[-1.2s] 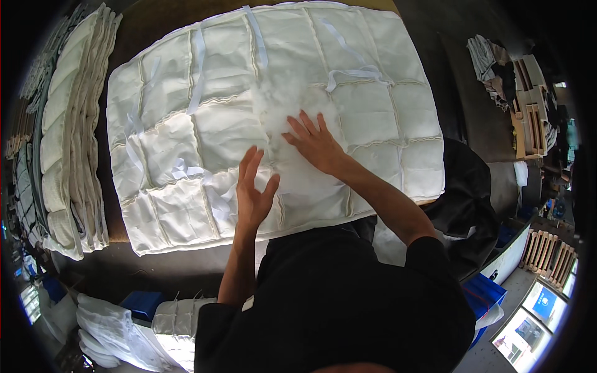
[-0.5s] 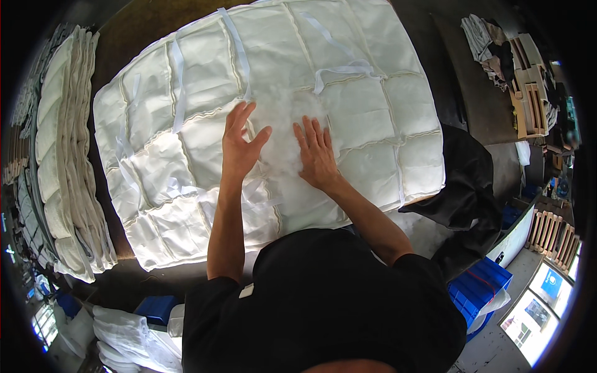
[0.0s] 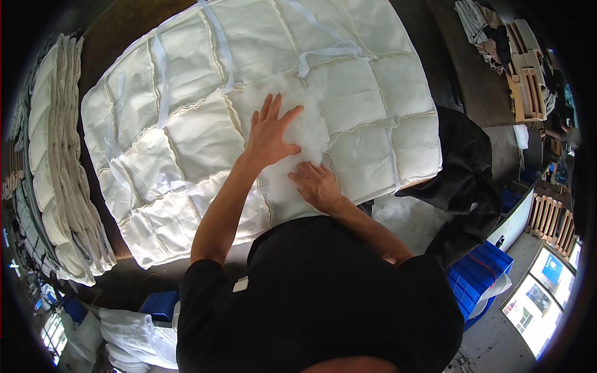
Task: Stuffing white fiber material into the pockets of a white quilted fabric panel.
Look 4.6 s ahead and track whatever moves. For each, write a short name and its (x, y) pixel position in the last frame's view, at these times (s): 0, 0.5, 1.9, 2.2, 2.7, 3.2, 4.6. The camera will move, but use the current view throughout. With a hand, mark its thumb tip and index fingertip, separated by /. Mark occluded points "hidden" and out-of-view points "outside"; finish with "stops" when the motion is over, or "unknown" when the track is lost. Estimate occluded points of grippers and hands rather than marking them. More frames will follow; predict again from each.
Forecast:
white fiber stuffing clump: (295, 138) (290, 143) (276, 113) (280, 123) (277, 112) (272, 118) (271, 124)
left hand: (293, 144)/(293, 109) (288, 136)/(299, 120) (257, 110)/(265, 94) (281, 142)/(276, 127) (276, 136)/(273, 118) (279, 142)/(279, 126) (252, 107)/(250, 81)
right hand: (302, 191)/(295, 177) (304, 172)/(293, 134) (285, 140)/(283, 126) (288, 131)/(287, 124) (279, 123)/(281, 107) (281, 126)/(271, 111) (270, 116)/(275, 96)

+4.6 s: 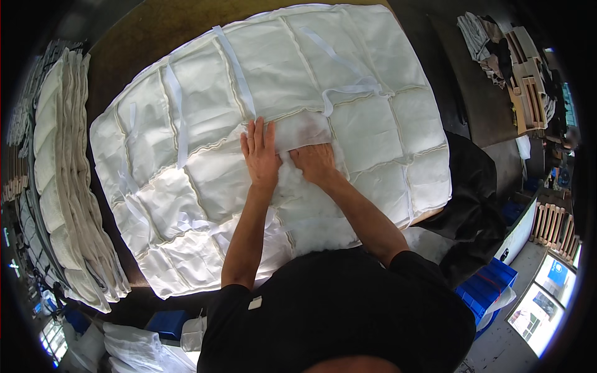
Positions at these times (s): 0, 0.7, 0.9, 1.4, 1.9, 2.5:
white fiber stuffing clump: (292, 166) (303, 182) (302, 172) (295, 161) (300, 146) (304, 160)
left hand: (272, 147)/(272, 121) (288, 186)/(282, 160) (294, 180)/(295, 160) (292, 185)/(297, 185) (297, 166)/(296, 158) (293, 176)/(292, 164)
right hand: (291, 158)/(295, 137) (318, 191)/(316, 164) (315, 180)/(307, 158) (311, 157)/(296, 152) (313, 138)/(291, 131) (331, 163)/(315, 151)

